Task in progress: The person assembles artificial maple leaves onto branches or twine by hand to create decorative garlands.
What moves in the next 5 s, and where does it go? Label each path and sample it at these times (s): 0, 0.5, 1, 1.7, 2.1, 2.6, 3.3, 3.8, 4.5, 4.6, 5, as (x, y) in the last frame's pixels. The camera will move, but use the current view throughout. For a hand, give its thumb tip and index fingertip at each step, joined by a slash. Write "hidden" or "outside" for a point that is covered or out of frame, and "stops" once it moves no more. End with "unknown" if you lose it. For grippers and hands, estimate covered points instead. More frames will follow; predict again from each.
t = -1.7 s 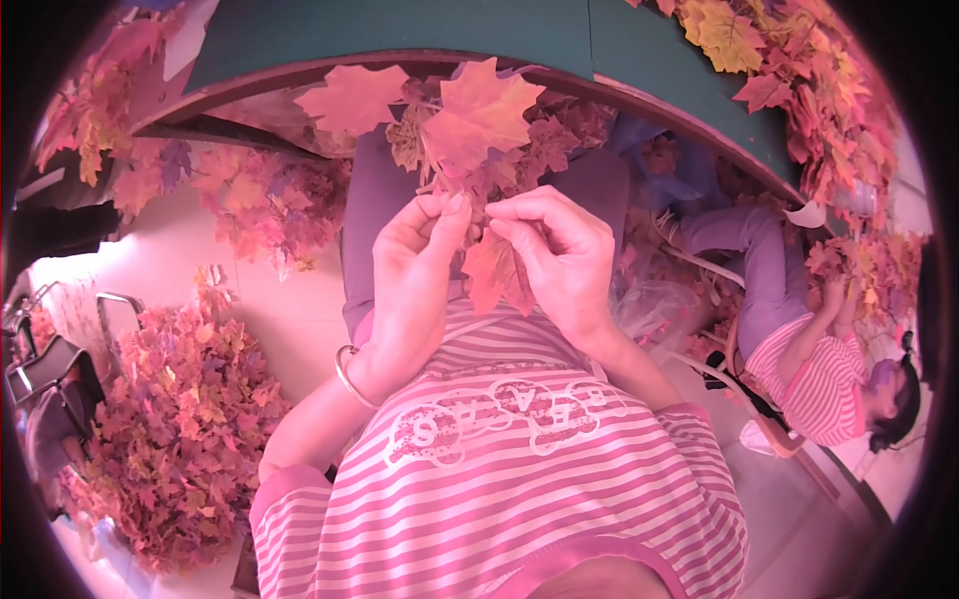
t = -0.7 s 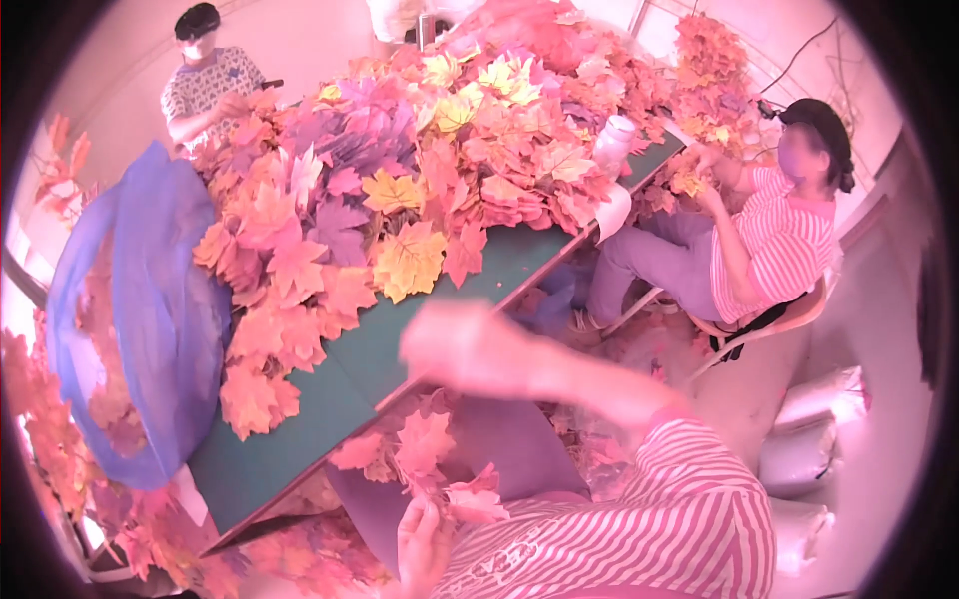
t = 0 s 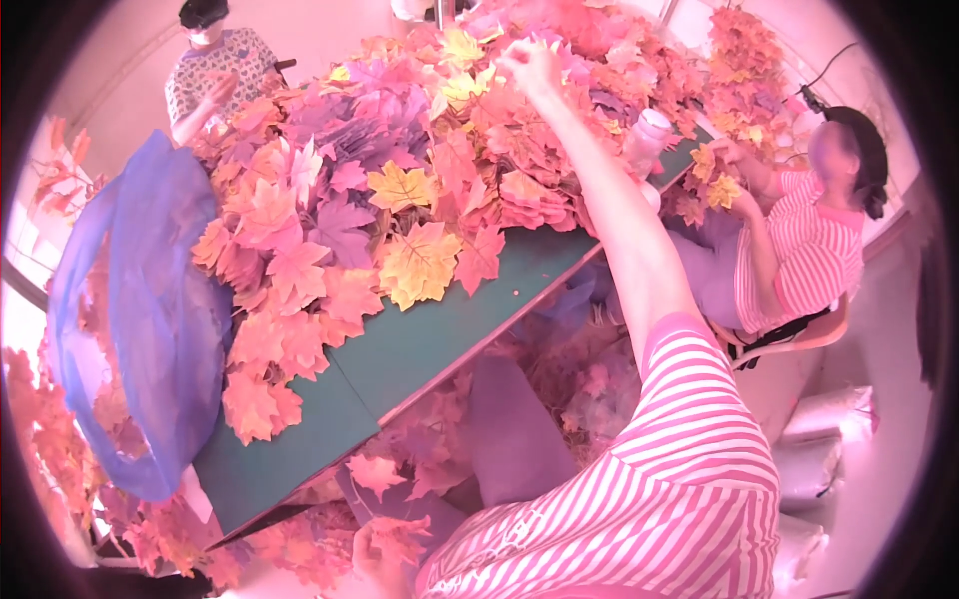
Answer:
maple leaf garland: (393, 502) (383, 449) (368, 479) (361, 483) (360, 481) (359, 486) (367, 473) (363, 472) (337, 512) (346, 523) (366, 505)
speckled red and orange leaf sprig: hidden (427, 570) (406, 482) (401, 483) (405, 480) (399, 484) (417, 474) (409, 466) hidden hidden hidden
left hand: (391, 531)/(381, 519) (403, 512)/(397, 503) (393, 512)/(397, 502) (391, 512)/(394, 505) (397, 510)/(399, 503) (392, 513)/(394, 508) (404, 505)/(409, 500) (399, 501)/(403, 497) (280, 564)/(280, 545) (263, 573)/(262, 555) (269, 571)/(269, 553)
right hand: (497, 58)/(507, 60) (399, 559)/(379, 553) (426, 508)/(411, 504) (422, 508)/(410, 502) (421, 507)/(409, 502) (422, 509)/(412, 503) (429, 502)/(419, 498) (420, 499)/(413, 493) (428, 530)/(424, 523) (453, 508)/(452, 497) (452, 417)/(446, 408)

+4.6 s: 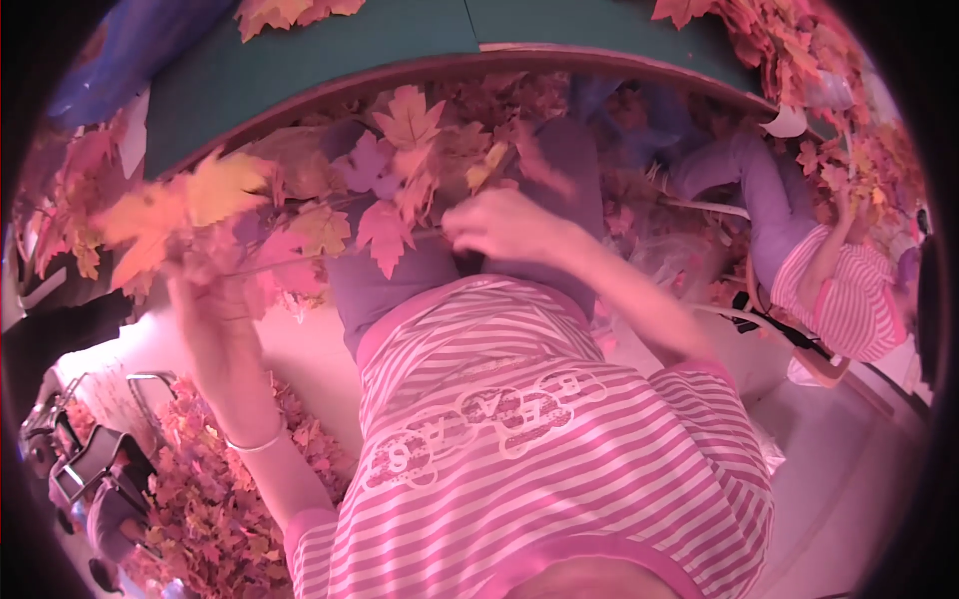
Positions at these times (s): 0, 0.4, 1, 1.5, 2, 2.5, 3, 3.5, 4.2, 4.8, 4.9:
maple leaf garland: (322, 210) (371, 182) (417, 221) (439, 231) (465, 227) (522, 233) (528, 199) (508, 194) (504, 194) (492, 183) (493, 181)
left hand: (171, 272)/(181, 242) (180, 267)/(191, 233) (173, 255)/(175, 254) (183, 249)/(190, 242) (266, 246)/(283, 215) (282, 162)/(283, 152) (480, 198)/(489, 194) (521, 229)/(525, 237) (500, 203)/(501, 205) (483, 178)/(483, 163) (493, 180)/(491, 168)
right hand: (461, 247)/(464, 233) (530, 129)/(524, 118) (555, 207)/(537, 219) (578, 253)/(553, 235) (565, 240)/(535, 184) (651, 297)/(567, 176) (589, 204)/(546, 136) (566, 234)/(567, 213) (573, 260)/(566, 247) (539, 261)/(531, 248) (535, 266)/(530, 256)

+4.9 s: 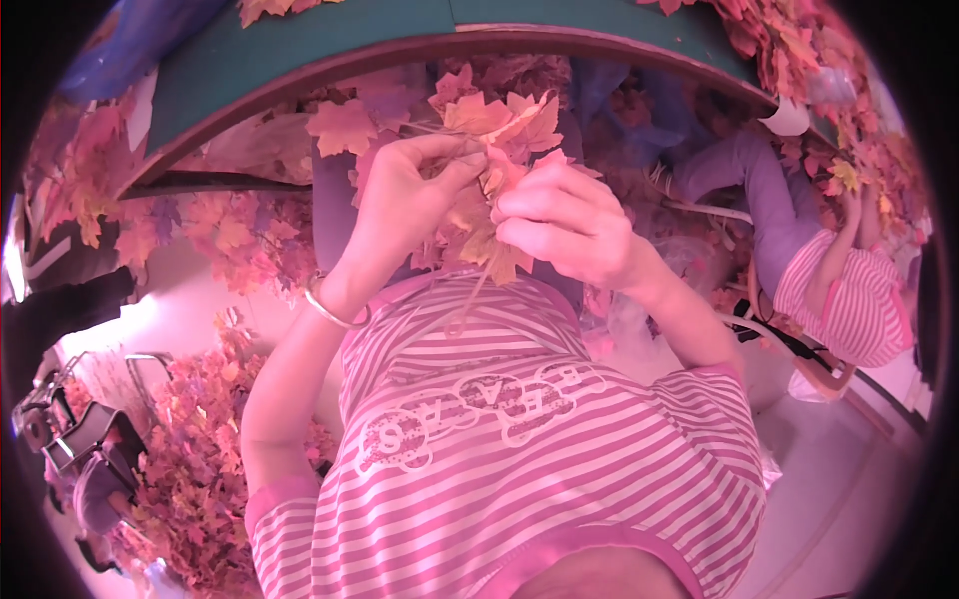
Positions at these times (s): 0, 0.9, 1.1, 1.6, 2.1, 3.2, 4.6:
maple leaf garland: (479, 157) (491, 159) (439, 143) (334, 148) (455, 112) (411, 133) (384, 171)
loose twine strand: hidden hidden hidden (592, 153) hidden (555, 165) (555, 165)
left hand: (481, 158)/(481, 148) (420, 156)/(424, 153) (382, 145)/(392, 142) (274, 159)/(281, 159) (425, 162)/(429, 162) (405, 200)/(423, 197) (372, 236)/(381, 231)
right hand: (518, 243)/(511, 229) (613, 107)/(629, 92) (572, 103)/(584, 66) (789, 171)/(773, 171) (668, 215)/(661, 203) (382, 252)/(384, 229) (408, 231)/(401, 221)

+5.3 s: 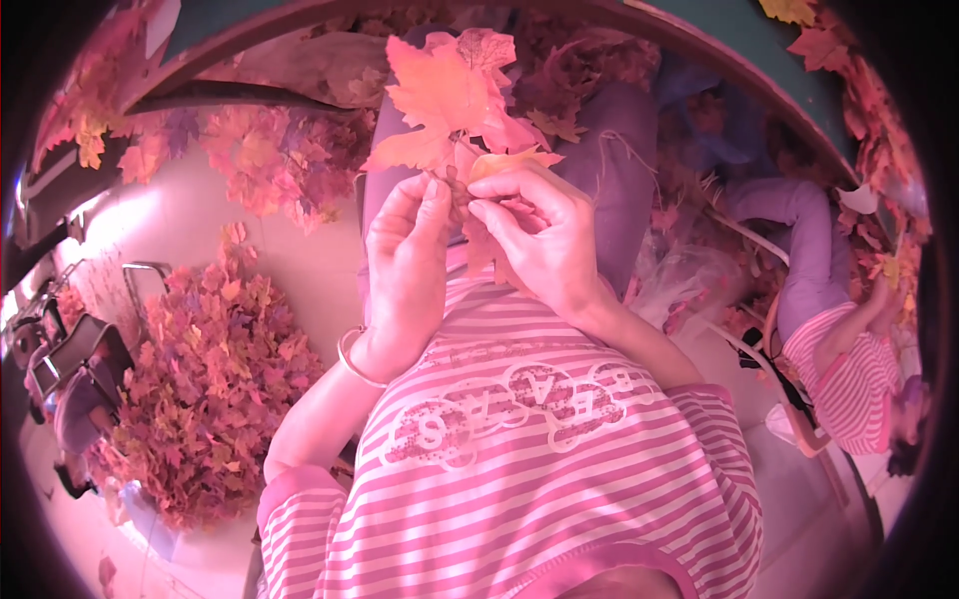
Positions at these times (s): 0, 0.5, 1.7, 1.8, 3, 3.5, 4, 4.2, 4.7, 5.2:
maple leaf garland: (454, 112) (491, 101) (522, 141) (520, 131) (524, 87) (535, 115) (532, 122) (530, 119) (519, 128) (541, 96)
pink and purple leaf sprig: hidden hidden hidden hidden (762, 18) (578, 268) (576, 283) (576, 281) (571, 286) (559, 247)
left hand: (436, 188)/(451, 181) (470, 179)/(481, 175) (482, 207)/(483, 203) (472, 203)/(472, 201) (513, 172)/(529, 157) (521, 213)/(525, 170) (524, 207)/(529, 215) (528, 202)/(528, 206) (523, 213)/(524, 217) (537, 206)/(535, 216)
right hand: (480, 202)/(481, 190) (541, 167)/(551, 156) unknown

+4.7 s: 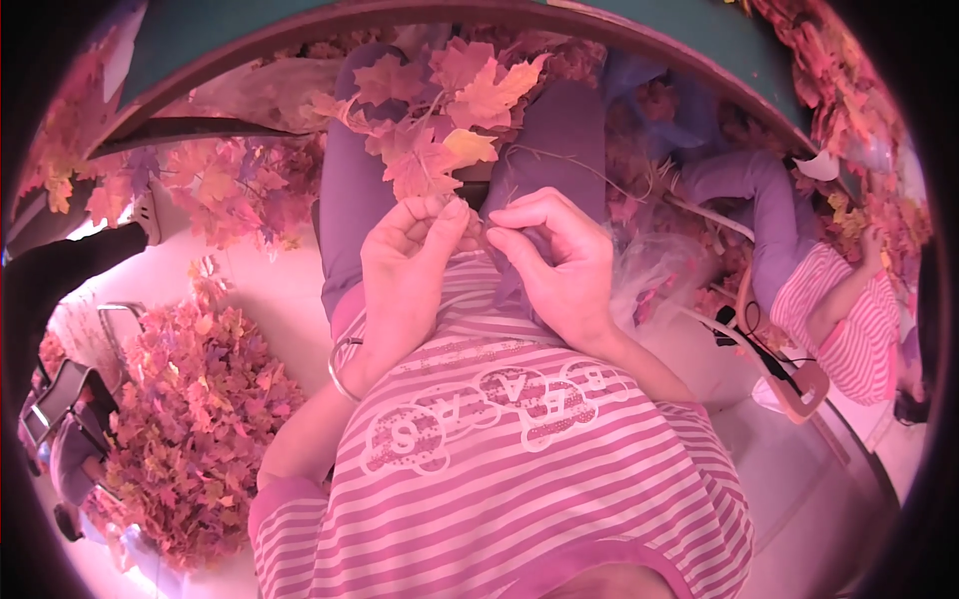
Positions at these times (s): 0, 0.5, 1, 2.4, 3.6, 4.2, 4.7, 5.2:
maple leaf garland: (442, 123) (463, 90) (470, 82) (360, 100) (442, 77) (434, 77) (420, 88) (461, 99)
pink and purple leaf sprig: (512, 273) (496, 235) (480, 199) hidden hidden hidden hidden hidden
speckled red leaf sprig: hidden hidden hidden hidden (481, 204) (481, 189) (464, 190) (482, 193)
left hand: (453, 205)/(457, 210) (470, 198)/(470, 208) (431, 206)/(438, 163) (424, 157)/(426, 151) (429, 133)/(443, 122) (430, 127)/(440, 117) (421, 131)/(434, 126) (458, 182)/(469, 176)
right hand: (499, 234)/(497, 221) (494, 213)/(503, 204) unknown

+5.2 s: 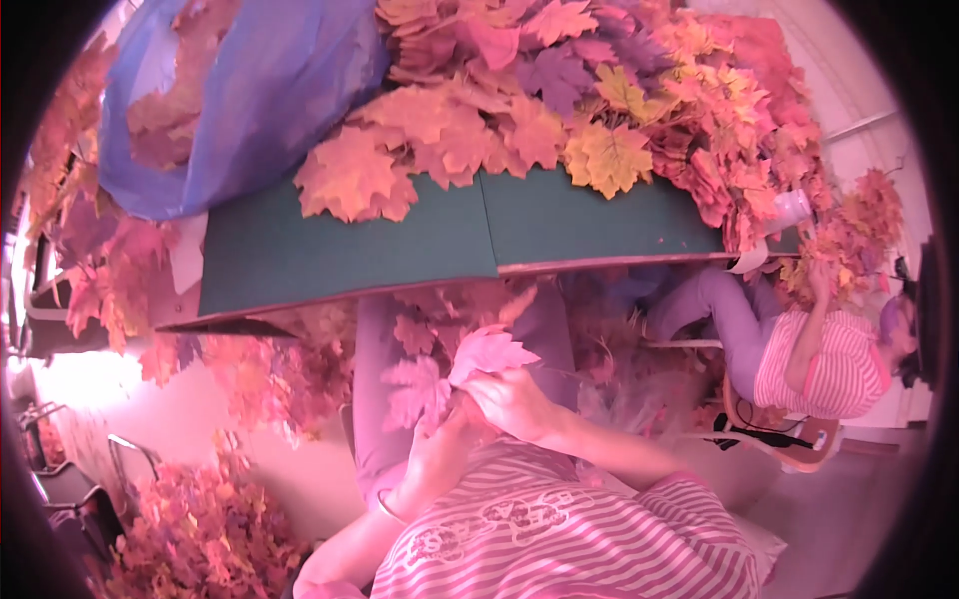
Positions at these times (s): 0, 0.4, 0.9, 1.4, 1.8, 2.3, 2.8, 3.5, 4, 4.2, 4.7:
maple leaf garland: (454, 352) (432, 333) (437, 332) (471, 350) (475, 360) (461, 339) (463, 344) (463, 351) (453, 351) (430, 345) (445, 360)
speckled red leaf sprig: (477, 419) (474, 406) (480, 411) (508, 414) (511, 428) (495, 390) hidden hidden hidden hidden hidden
orange leaf sprig: hidden hidden hidden hidden (508, 113) (534, 129) (500, 206) (494, 246) (520, 279) (503, 338) (467, 507)
left hand: (460, 409)/(466, 404) (436, 373)/(450, 377) (445, 383)/(451, 378) (454, 396)/(470, 400) (464, 406)/(482, 423) (449, 388)/(471, 371) (443, 396)/(460, 379) (446, 396)/(465, 377) (432, 394)/(447, 373) (425, 389)/(438, 364) (440, 388)/(453, 384)
right hand: (472, 391)/(456, 377) (462, 372)/(454, 362) (465, 379)/(462, 366) (511, 251)/(514, 249) (525, 113)/(529, 104) (559, 113)/(564, 113) (538, 229)/(541, 220) (532, 210)/(518, 199) (563, 235)/(558, 220) (561, 326)/(555, 314) (481, 511)/(484, 508)

